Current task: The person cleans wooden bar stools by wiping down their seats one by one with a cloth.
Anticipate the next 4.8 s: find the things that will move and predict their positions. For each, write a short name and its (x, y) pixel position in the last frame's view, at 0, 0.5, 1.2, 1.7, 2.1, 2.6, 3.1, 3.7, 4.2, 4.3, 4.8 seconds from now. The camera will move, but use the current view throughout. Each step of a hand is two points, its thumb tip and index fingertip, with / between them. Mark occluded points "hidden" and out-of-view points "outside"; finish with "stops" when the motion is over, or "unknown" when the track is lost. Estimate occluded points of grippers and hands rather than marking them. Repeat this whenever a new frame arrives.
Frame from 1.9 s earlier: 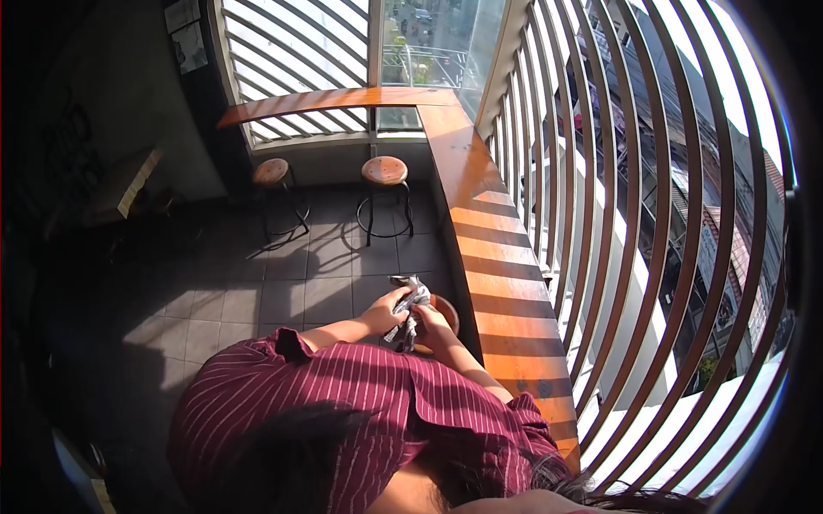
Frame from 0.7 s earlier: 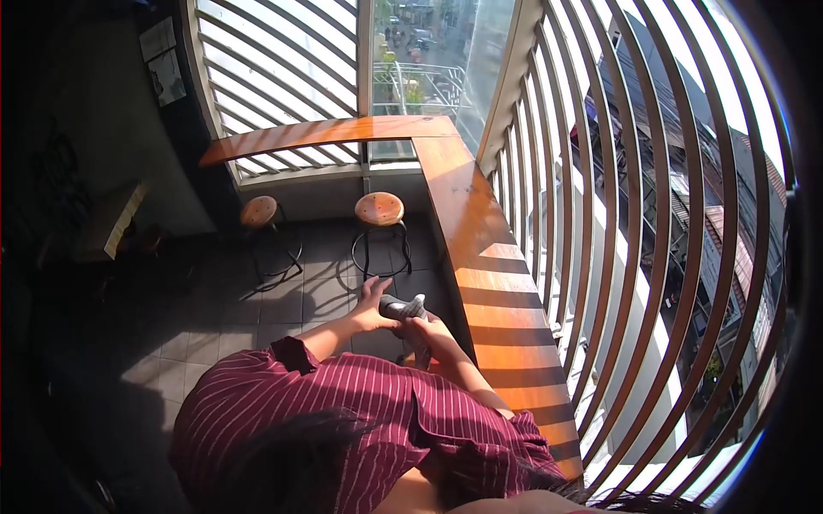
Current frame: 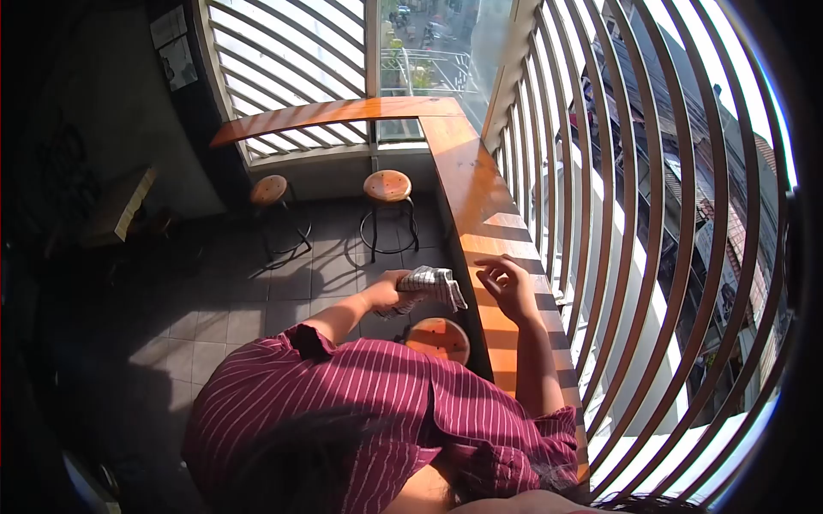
checkered cloth: (428, 288) (414, 321) (407, 344) (399, 346) (416, 346) (445, 343) (459, 312) (458, 316) (418, 361) (399, 377) (402, 404)
left hand: (419, 300)/(422, 285) (414, 325)/(421, 307) (408, 348)/(412, 326) (400, 351)/(403, 330) (414, 351)/(417, 329) (443, 344)/(452, 329) (452, 320)/(463, 306) (447, 320)/(469, 313) (411, 339)/(421, 339) (410, 349)/(419, 347) (401, 320)/(402, 321)
right hand: (484, 277)/(481, 266) (732, 424)/(755, 374) unknown

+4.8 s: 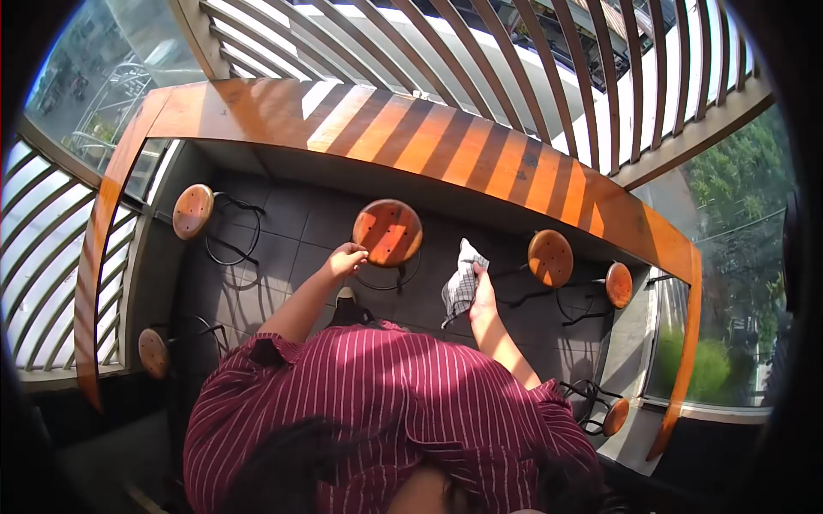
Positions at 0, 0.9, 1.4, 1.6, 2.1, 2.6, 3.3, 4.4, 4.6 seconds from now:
checkered cloth: (462, 283) (404, 241) (419, 259) (423, 265) (422, 293) (427, 297) (454, 338) (436, 369) (500, 295)
round wooden bar stool: (387, 233) (387, 233) (386, 233) (386, 233) (406, 248) (401, 265) (431, 383) (450, 315) (450, 343)
left hand: (367, 252)/(366, 251) (347, 233)/(341, 228) (370, 238)/(356, 228) (372, 227)/(363, 230) (391, 245)/(389, 248) (387, 252)/(384, 255) (388, 359)/(400, 356) (398, 334)/(408, 310) (398, 336)/(422, 326)
right hand: (473, 266)/(464, 264) (421, 240)/(413, 240) (434, 260)/(426, 260) (434, 267)/(427, 266) (437, 295)/(427, 296) (433, 297)/(431, 296) (415, 351)/(443, 313) (430, 388)/(433, 361) (479, 313)/(503, 284)

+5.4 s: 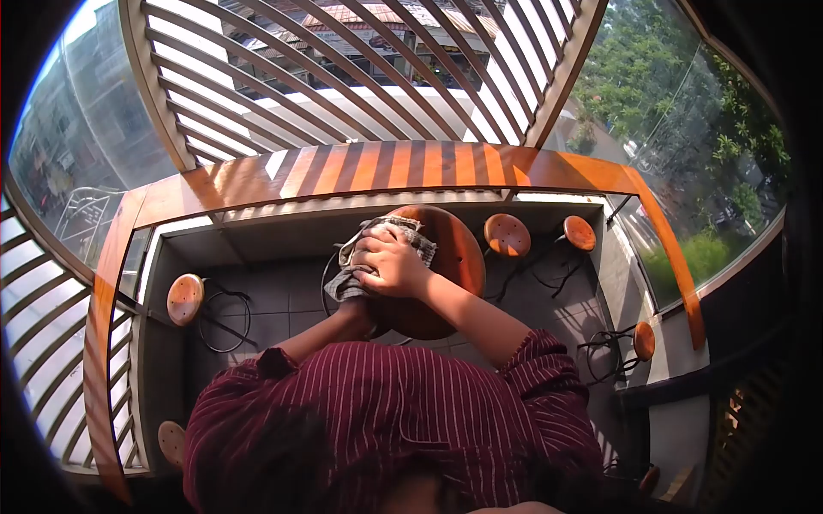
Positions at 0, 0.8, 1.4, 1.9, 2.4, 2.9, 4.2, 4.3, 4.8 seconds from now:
checkered cloth: (375, 254) (393, 264) (458, 292) (402, 300) (395, 251) (444, 277) (405, 292) (430, 266) (384, 242)
round wooden bar stool: (422, 271) (422, 270) (433, 288) (426, 276) (432, 271) (427, 269) (416, 289) (416, 294) (421, 287)
left hand: (364, 264)/(387, 264) (355, 255)/(388, 252) (362, 260)/(407, 285) (345, 251)/(392, 266) (353, 252)/(394, 258) (351, 255)/(399, 271) (346, 278)/(381, 283) (352, 278)/(387, 289) (357, 271)/(391, 280)
right hand: (365, 267)/(362, 250) (371, 292)/(373, 256) (457, 325)/(450, 294) (399, 340)/(384, 307) (383, 284)/(382, 250) (420, 315)/(423, 277) (389, 325)/(409, 273) (414, 294)/(437, 250) (379, 252)/(383, 240)

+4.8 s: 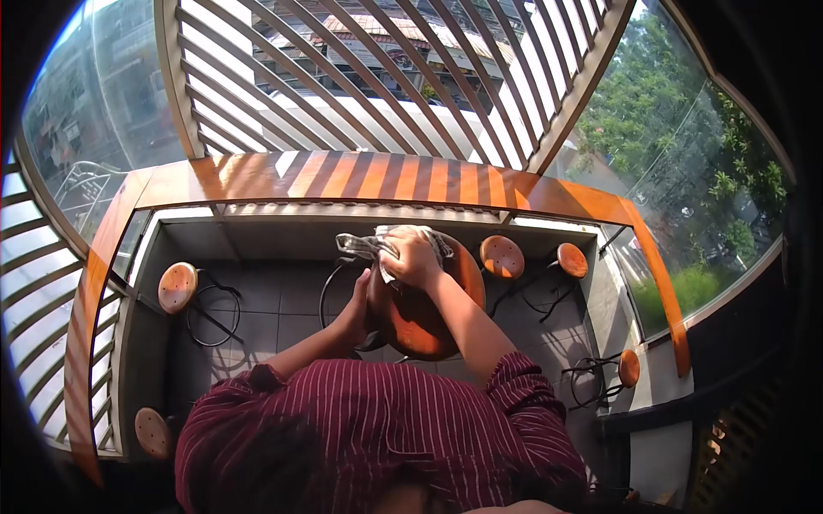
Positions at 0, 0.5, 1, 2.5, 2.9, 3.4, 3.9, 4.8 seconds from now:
checkered cloth: (392, 248) (446, 292) (389, 263) (430, 255) (435, 262) (439, 333) (411, 314) (382, 278)
round wooden bar stool: (424, 294) (414, 296) (422, 298) (415, 290) (417, 310) (397, 315) (371, 302) (358, 270)
left hand: (365, 272)/(395, 285) (369, 285)/(387, 294) (342, 264)/(392, 282) (361, 278)/(391, 287) (345, 287)/(387, 311) (341, 299)/(367, 309) (323, 292)/(345, 300) (339, 247)/(339, 253)
right hand: (387, 256)/(390, 246) (436, 308)/(450, 284) (371, 289)/(367, 268) (415, 264)/(429, 237) (436, 262)/(443, 253) (439, 329)/(445, 326) (407, 308)/(412, 311) (383, 266)/(385, 265)

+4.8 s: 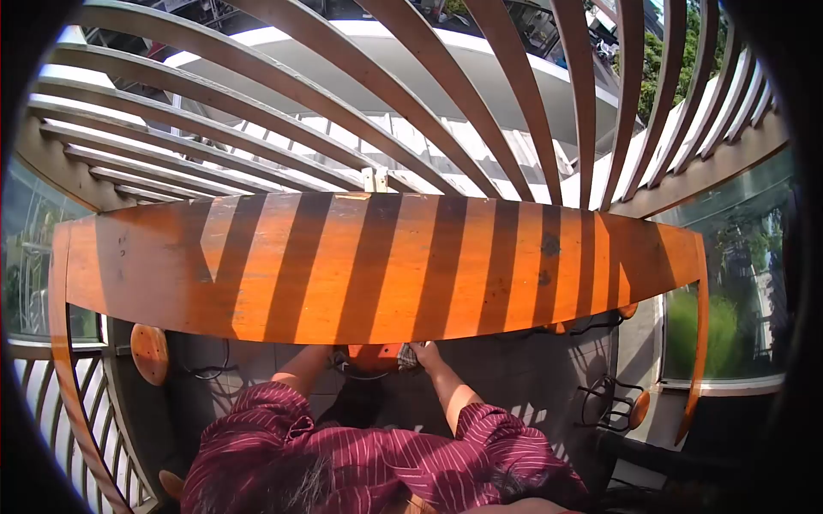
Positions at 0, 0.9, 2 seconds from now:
checkered cloth: (406, 356) (378, 374) outside
round wooden bar stool: (373, 347) (379, 330) (379, 330)
left hand: (343, 314)/(343, 312) (351, 362)/(347, 362) outside
right hand: (408, 339)/(411, 331) (393, 369)/(381, 367) outside

